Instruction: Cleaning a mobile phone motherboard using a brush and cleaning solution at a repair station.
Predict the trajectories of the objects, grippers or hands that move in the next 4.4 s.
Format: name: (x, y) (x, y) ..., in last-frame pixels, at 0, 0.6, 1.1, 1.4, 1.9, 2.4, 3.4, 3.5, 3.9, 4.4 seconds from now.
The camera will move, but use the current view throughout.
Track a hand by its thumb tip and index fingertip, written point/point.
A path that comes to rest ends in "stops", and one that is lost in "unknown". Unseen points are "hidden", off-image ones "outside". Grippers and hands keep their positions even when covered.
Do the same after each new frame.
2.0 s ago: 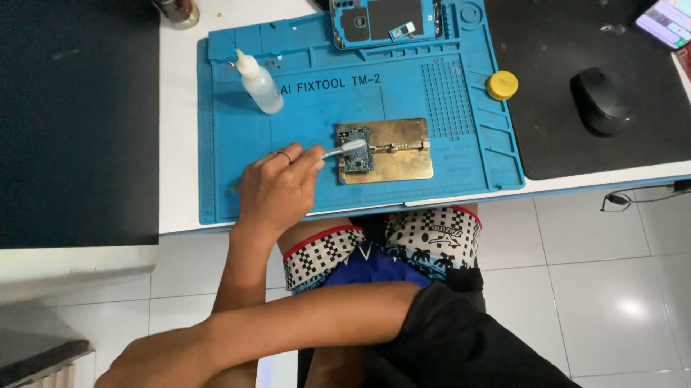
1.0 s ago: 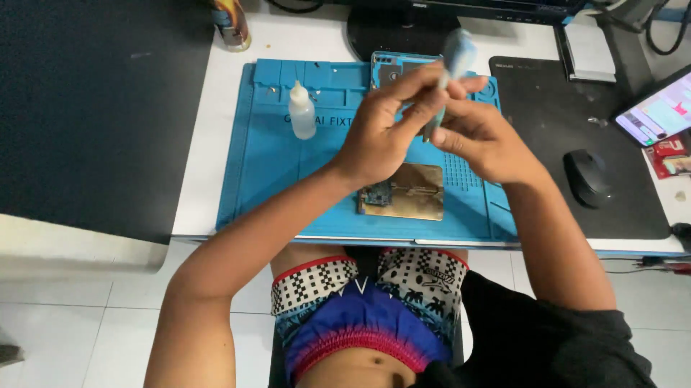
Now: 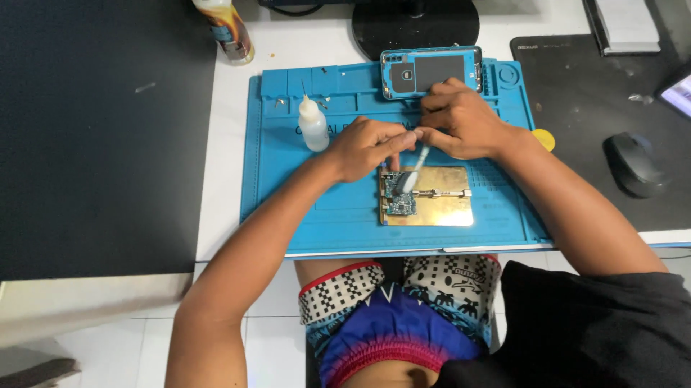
light blue toothbrush: (421, 160) (416, 178) (430, 158) (421, 172) (425, 156) (423, 158) (421, 156) (416, 165) (414, 159) (399, 191)
left hand: (413, 129)/(418, 150) (410, 126)/(412, 152) (412, 127)/(412, 152) (411, 130)/(408, 150) (409, 133)/(405, 151) (402, 117)/(402, 150) (406, 122)/(395, 152) (402, 119)/(400, 148) (406, 123)/(397, 148) (403, 120)/(392, 153)
right hand: (410, 129)/(437, 136) (410, 144)/(438, 148) (424, 130)/(454, 133) (419, 146)/(455, 145) (430, 122)/(446, 139) (419, 128)/(448, 136) (423, 124)/(448, 133) (413, 137)/(445, 142) (415, 132)/(446, 138) (394, 159)/(428, 164)

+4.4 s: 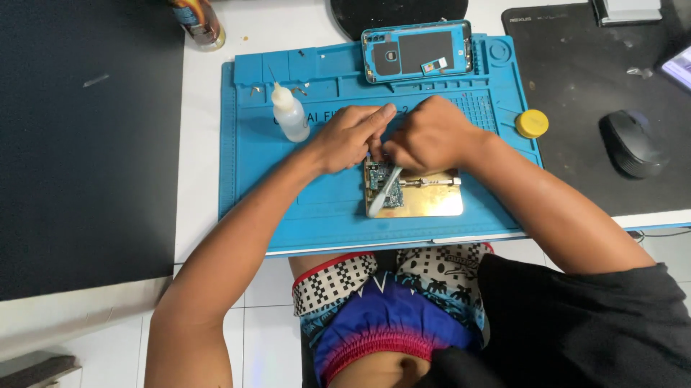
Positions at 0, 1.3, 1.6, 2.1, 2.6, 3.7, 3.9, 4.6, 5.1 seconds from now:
light blue toothbrush: (390, 181) (391, 171) (392, 175) (389, 176) (409, 141) (412, 157) (411, 170) (422, 141) (407, 181)
right hand: (384, 147)/(420, 151) (386, 142)/(419, 144) (384, 144)/(421, 153) (381, 147)/(420, 150) (408, 113)/(441, 117) (408, 126)/(441, 128) (403, 143)/(438, 142) (421, 116)/(457, 117) (398, 154)/(430, 152)

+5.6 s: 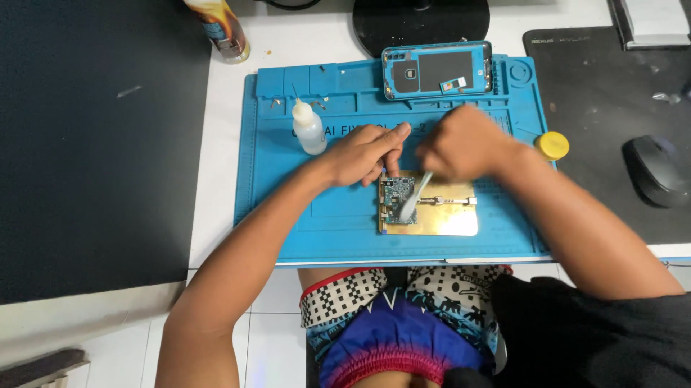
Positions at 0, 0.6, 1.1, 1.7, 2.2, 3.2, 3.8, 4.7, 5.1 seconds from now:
light blue toothbrush: (421, 185) (414, 196) (412, 187) (410, 178) (409, 190) (424, 171) (410, 188) (419, 172) (415, 177)
right hand: (420, 163)/(448, 158) (409, 165)/(444, 169) (406, 159)/(439, 161) (409, 147)/(440, 155) (404, 160)/(436, 166) (429, 141)/(461, 148) (408, 160)/(440, 165) (422, 142)/(455, 151) (417, 147)/(453, 157)

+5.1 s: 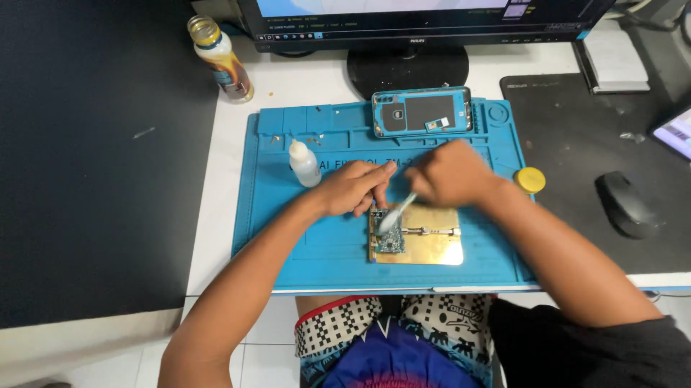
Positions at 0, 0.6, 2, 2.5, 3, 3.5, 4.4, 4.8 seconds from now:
light blue toothbrush: (404, 205) (401, 218) (408, 192) (399, 234) (406, 206) (414, 191) (435, 166) (429, 183)
left hand: (392, 163)/(381, 200) (393, 159)/(380, 196) (394, 159)/(390, 185) (393, 161)/(386, 185) (394, 162)/(387, 189) (396, 163)/(388, 190) (397, 168)/(391, 191) (408, 222)/(400, 195)
right hand: (405, 177)/(438, 187) (397, 190)/(433, 197) (414, 164)/(445, 176) (389, 205)/(423, 208) (405, 177)/(440, 181) (418, 165)/(451, 174) (439, 141)/(469, 158) (420, 191)/(444, 188)

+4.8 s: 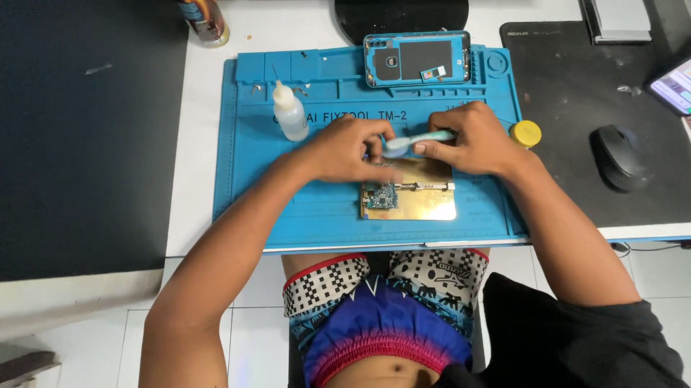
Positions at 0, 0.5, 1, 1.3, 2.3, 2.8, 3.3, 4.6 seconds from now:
light blue toothbrush: (423, 138) (429, 134) (436, 125) (433, 116) (403, 152) (418, 147) (433, 143) (434, 143)
left hand: (403, 178)/(393, 151) (379, 217)/(383, 165) (370, 201)/(400, 158) (363, 190)/(404, 116) (361, 188)/(372, 137) (366, 290)/(362, 277) (392, 253)/(391, 248) (350, 234)/(351, 220)
right hand: (414, 146)/(439, 144) (435, 120)/(456, 139) (445, 108)/(454, 141) (438, 98)/(448, 134) (404, 123)/(434, 134) (428, 116)/(446, 128) (444, 105)/(462, 128) (442, 103)/(461, 127)

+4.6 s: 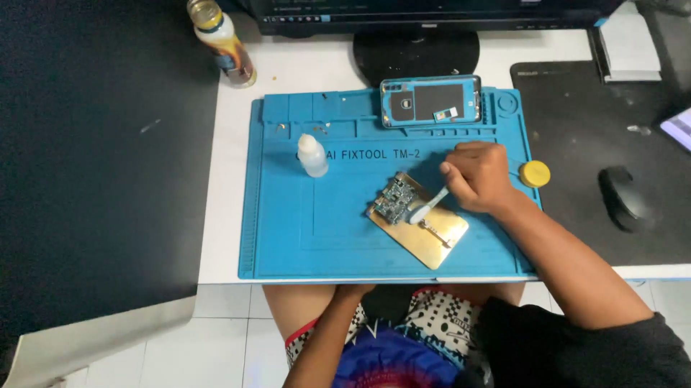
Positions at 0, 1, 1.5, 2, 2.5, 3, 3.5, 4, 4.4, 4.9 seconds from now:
light blue toothbrush: (436, 199) (418, 194) (420, 195) (407, 212) (415, 188) (414, 198) (405, 215) (407, 213) (411, 208) (423, 183)
left hand: (360, 272)/(361, 257) (408, 366)/(414, 325) (405, 168)/(401, 168) (396, 164)/(383, 194) (404, 172)/(393, 203) (410, 187)/(380, 209) (412, 194)/(400, 204) (406, 189)/(406, 205) (405, 184)/(409, 203) (408, 184)/(407, 199)
right hand: (442, 164)/(462, 183) (427, 169)/(450, 188) (429, 168)/(454, 192) (405, 179)/(434, 188) (419, 163)/(445, 175) (416, 169)/(446, 181) (405, 187)/(435, 192) (405, 184)/(435, 194) (413, 180)/(441, 188) (432, 156)/(464, 170)

